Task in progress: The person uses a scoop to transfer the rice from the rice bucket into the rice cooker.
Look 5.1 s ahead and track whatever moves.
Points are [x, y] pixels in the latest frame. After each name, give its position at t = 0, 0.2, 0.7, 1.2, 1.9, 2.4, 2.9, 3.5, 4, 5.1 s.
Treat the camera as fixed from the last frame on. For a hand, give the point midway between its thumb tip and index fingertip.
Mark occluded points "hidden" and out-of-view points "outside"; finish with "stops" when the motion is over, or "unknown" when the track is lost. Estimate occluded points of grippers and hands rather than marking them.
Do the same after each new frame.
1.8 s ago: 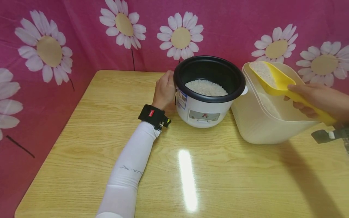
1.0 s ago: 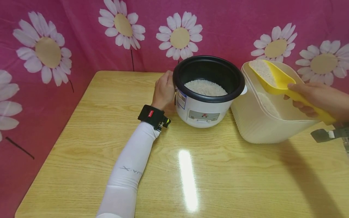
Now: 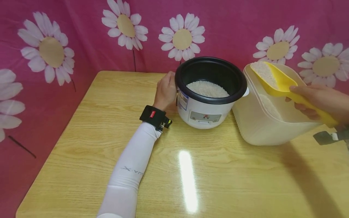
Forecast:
yellow plastic scoop: [286, 85] [286, 86] [286, 86] [287, 80] [263, 70] [250, 69] [250, 68] [246, 67] [244, 66] [242, 63]
right hand: [283, 95] [283, 95] [284, 94] [286, 88] [266, 81] [254, 82] [254, 80] [253, 80] [250, 77] [252, 73]

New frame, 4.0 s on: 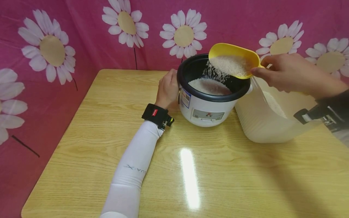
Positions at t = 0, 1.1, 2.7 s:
yellow plastic scoop: [247, 64] [244, 60] [289, 52]
right hand: [253, 75] [255, 71] [298, 67]

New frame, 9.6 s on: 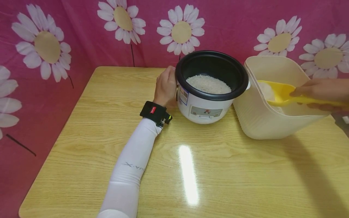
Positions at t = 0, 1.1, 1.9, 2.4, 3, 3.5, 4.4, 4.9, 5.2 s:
yellow plastic scoop: hidden [295, 82] [299, 78] [301, 73] [292, 72] [273, 71] [248, 69] [244, 68] [242, 66]

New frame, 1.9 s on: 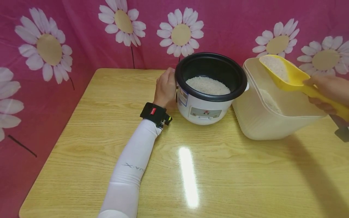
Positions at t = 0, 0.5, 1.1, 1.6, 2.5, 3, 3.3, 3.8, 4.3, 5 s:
yellow plastic scoop: [297, 79] [299, 75] [289, 74] [271, 73] [246, 70] [243, 69] [240, 68] [238, 69] [235, 68] [238, 67]
right hand: [298, 88] [302, 87] [294, 85] [276, 82] [252, 80] [248, 78] [247, 78] [243, 77] [242, 78] [244, 78]

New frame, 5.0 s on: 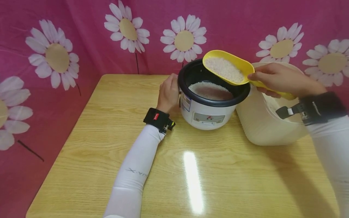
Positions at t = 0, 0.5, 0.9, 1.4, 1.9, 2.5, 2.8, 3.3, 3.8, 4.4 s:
yellow plastic scoop: [241, 71] [240, 69] [241, 67] [240, 66] [239, 62] [239, 58] [239, 58] stops
right hand: [248, 82] [248, 82] [248, 81] [248, 79] [248, 76] [247, 73] stops

